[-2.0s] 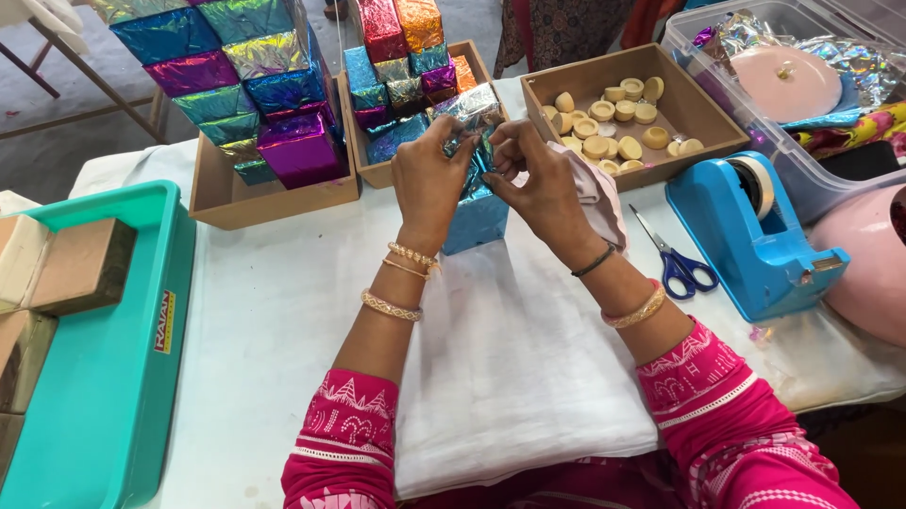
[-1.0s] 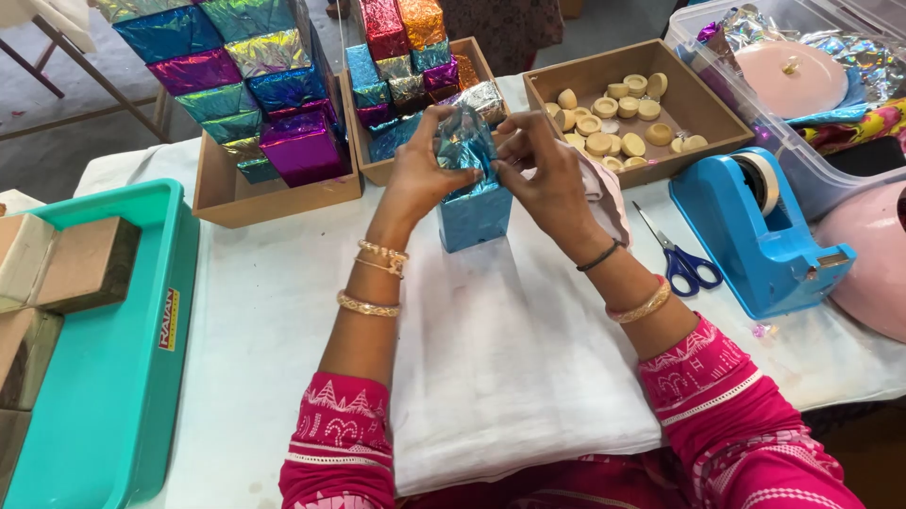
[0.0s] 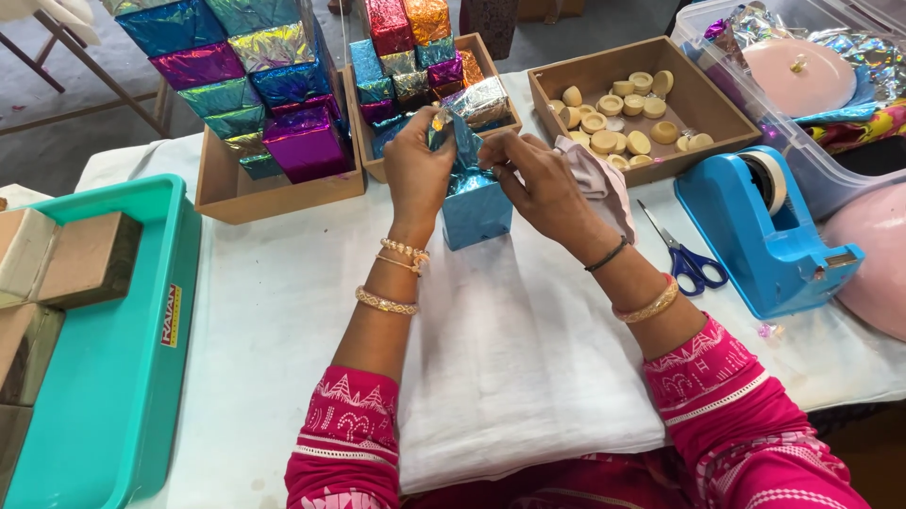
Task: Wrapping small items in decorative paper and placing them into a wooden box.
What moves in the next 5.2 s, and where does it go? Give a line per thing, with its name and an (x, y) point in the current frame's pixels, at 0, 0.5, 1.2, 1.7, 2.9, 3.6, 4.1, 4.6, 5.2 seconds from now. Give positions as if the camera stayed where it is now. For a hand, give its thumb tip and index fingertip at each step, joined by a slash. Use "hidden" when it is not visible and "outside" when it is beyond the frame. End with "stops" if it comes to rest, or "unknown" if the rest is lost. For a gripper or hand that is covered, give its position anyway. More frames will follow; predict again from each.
blue foil-wrapped block: (476, 198) (472, 196) (475, 197) (479, 200) (489, 202) (483, 189) (481, 178) stops
left hand: (454, 127)/(446, 112) (444, 136)/(412, 151) (430, 133)/(412, 154) (448, 176)/(433, 180) (466, 189)/(472, 164) (495, 206)/(484, 173) (498, 210)/(487, 174) (501, 215)/(488, 172) (508, 221)/(488, 170)
right hand: (496, 169)/(488, 151) (498, 174)/(476, 165) (498, 183)/(468, 173) (495, 180)/(465, 162) (504, 166)/(493, 137) (505, 156)/(502, 126) (488, 114)/(480, 114) (491, 138)/(469, 119) (491, 119)/(480, 109)

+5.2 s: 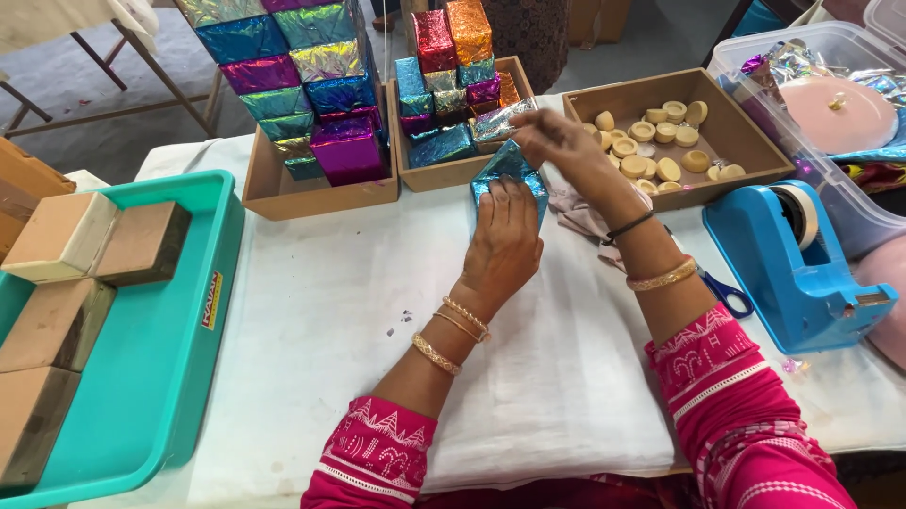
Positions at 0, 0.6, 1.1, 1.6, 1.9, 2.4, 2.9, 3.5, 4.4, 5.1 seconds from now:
blue foil-wrapped block: (508, 188) (507, 191) (507, 190) (508, 193) (509, 194) (508, 192) (508, 194) (518, 206) (506, 213) (508, 212)
left hand: (532, 230)/(517, 180) (528, 225)/(516, 181) (528, 222)/(515, 180) (528, 222)/(515, 179) (526, 216)/(516, 178) (526, 214)/(516, 181) (525, 217)/(516, 181) (521, 212)/(517, 190) (502, 206)/(495, 186) (500, 203)/(500, 189)
right hand: (523, 132)/(513, 123) (510, 166)/(511, 156) (504, 141)/(505, 137) (508, 169)/(513, 162) (515, 172)/(515, 159) (516, 172)/(508, 156) (521, 172)/(512, 148) (530, 197)/(515, 141) (524, 198)/(515, 162) (519, 196)/(517, 173)

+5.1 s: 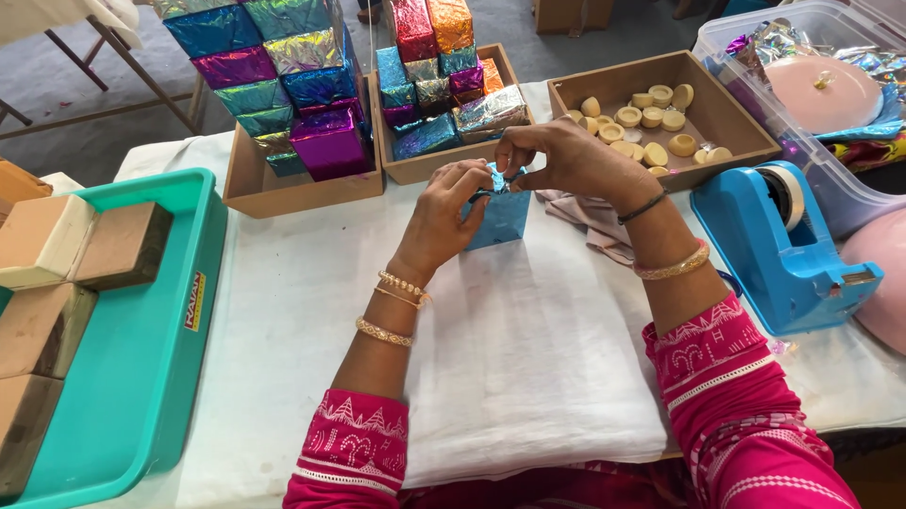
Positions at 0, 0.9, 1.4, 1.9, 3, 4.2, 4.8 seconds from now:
left hand: (489, 199)/(488, 184) (481, 197)/(486, 196) (493, 179)/(478, 155) (495, 190)/(483, 163) (490, 191)/(460, 147) stops
right hand: (507, 191)/(505, 167) (507, 188)/(499, 178) (509, 187)/(503, 179) (508, 177)/(505, 158) (670, 196)/(682, 185) (858, 242)/(862, 238) (862, 282)/(874, 281)

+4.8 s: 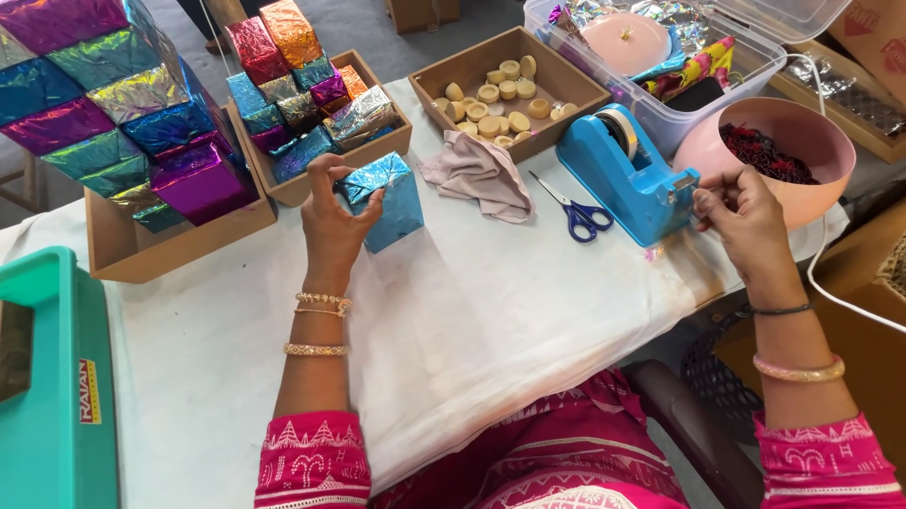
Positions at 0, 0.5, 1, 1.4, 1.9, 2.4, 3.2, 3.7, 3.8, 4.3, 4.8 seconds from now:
left hand: (382, 190)/(339, 160) (383, 191)/(339, 161) (384, 196)/(365, 165) (385, 198)/(368, 168) (383, 199)/(368, 170) (383, 200)/(368, 170) (388, 191)/(370, 170) (390, 196)/(367, 170) (390, 198)/(367, 170) (387, 196)/(353, 158) (388, 206)/(360, 179)
right hand: (698, 191)/(706, 188) (687, 228)/(689, 228) (439, 200)/(444, 195) (391, 194)/(402, 194) (389, 192)/(400, 194) (392, 195)/(394, 187) (388, 195)/(392, 177) (396, 200)/(407, 166) (402, 201)/(407, 165) (405, 192)/(412, 161) (422, 174)/(421, 179)

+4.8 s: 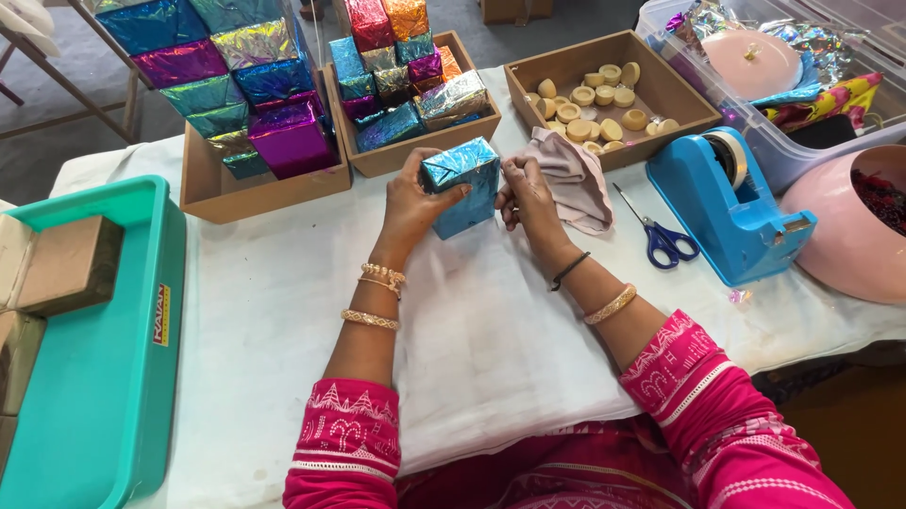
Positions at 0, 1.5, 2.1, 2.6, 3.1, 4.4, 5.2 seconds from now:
blue foil-wrapped block: (463, 187) (496, 147) (489, 160) (485, 180) (403, 162) (239, 158) (248, 152)
left hand: (470, 189)/(446, 158) (481, 172)/(472, 156) (472, 182)/(461, 163) (460, 175)/(456, 167) (390, 165)/(357, 121) (233, 177)/(201, 135) (141, 190)/(123, 177)
right hand: (510, 163)/(505, 167) (540, 158)/(517, 144) (524, 164)/(511, 166) (514, 180)/(500, 169) (512, 187)/(490, 179) (514, 185)/(490, 197) (504, 187)/(485, 199)

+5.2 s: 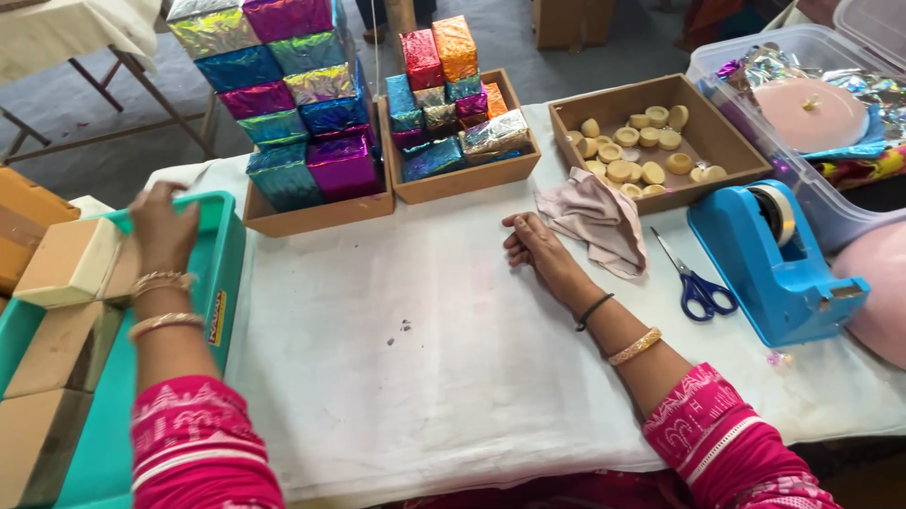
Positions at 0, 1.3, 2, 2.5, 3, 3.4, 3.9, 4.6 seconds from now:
brown rectangular block: (127, 266) (127, 266) (171, 270) (161, 220) (503, 245) (530, 265) (514, 253) (480, 260)
pale pink cloth: (597, 219) (597, 219) (588, 191) (548, 220) (561, 204) (523, 195) (543, 194) (491, 232)
left hand: (197, 203)/(184, 191) (62, 290)/(56, 294) (195, 292)/(136, 268) (145, 243)/(92, 225) (494, 278)/(481, 217) (526, 303)/(518, 236) (516, 297)/(503, 232) (504, 275)/(468, 228)
right hand: (522, 219)/(504, 228) (519, 226)/(510, 227) (568, 222)/(575, 185) (574, 194)/(573, 186) (560, 188)/(557, 183) (541, 201)/(514, 202) (535, 211)/(519, 206) (489, 258)/(479, 241)

